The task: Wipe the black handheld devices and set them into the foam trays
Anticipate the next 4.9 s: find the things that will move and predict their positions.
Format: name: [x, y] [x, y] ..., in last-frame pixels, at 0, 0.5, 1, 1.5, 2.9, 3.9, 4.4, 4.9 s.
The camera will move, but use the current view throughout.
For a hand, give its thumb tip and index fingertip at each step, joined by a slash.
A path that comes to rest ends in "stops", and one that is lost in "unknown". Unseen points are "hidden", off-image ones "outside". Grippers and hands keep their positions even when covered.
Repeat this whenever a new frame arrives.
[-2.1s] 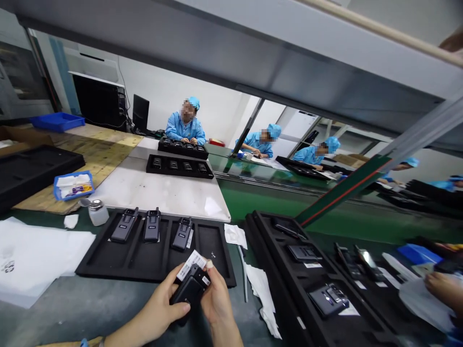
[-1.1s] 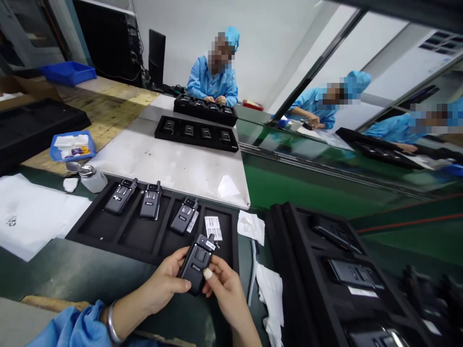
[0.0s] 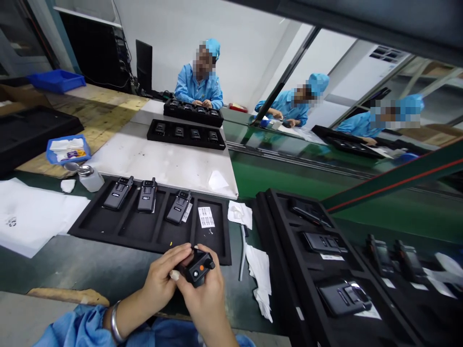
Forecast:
black handheld radio device: [197, 267] [195, 256] [192, 259] stops
left hand: [182, 265]/[190, 251] [187, 268]/[191, 246] [190, 262]/[184, 240] [189, 263]/[187, 241] stops
right hand: [179, 269]/[198, 247] [186, 264]/[201, 242] [212, 244]/[207, 242] [203, 239]/[195, 236] [206, 241]/[194, 233] stops

